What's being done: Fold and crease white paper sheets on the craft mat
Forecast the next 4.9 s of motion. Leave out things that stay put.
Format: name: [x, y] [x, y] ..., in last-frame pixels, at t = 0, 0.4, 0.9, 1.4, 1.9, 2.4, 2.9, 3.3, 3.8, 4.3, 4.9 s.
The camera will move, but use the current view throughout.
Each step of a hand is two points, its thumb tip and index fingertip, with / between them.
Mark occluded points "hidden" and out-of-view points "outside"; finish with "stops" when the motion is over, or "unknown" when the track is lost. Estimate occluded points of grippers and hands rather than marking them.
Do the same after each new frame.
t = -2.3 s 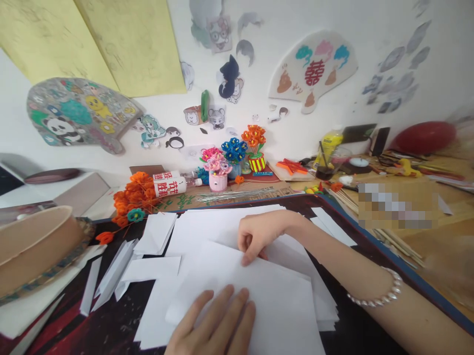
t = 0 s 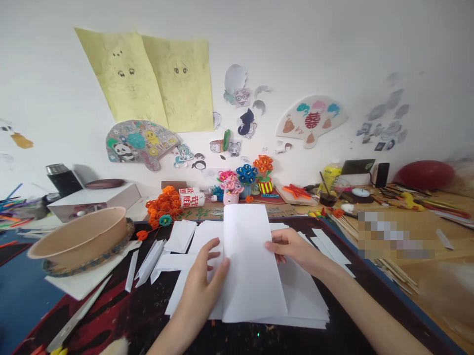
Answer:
white paper sheet: [250, 263] [247, 268] [248, 268] [248, 269] [255, 267] [257, 273] [246, 270] stops
left hand: [227, 256]/[221, 241] [237, 262]/[227, 250] [237, 266]/[228, 250] [236, 264]/[229, 250] [228, 256]/[227, 251] [231, 261]/[231, 251] unknown
right hand: [265, 246]/[268, 255] [264, 250]/[270, 260] [263, 251]/[271, 260] [263, 253]/[270, 259] [266, 244]/[270, 254] [267, 234]/[264, 247] [278, 221]/[275, 226] [280, 232]/[277, 226] [289, 234]/[283, 235] [273, 242]/[265, 237] [275, 245]/[273, 242]

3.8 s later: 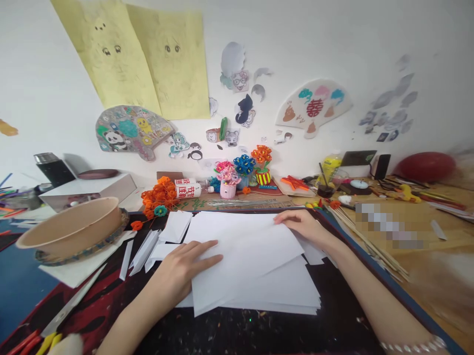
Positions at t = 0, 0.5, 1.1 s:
right hand: [284, 225]/[278, 226] [267, 233]/[260, 227] [270, 236]/[268, 232]

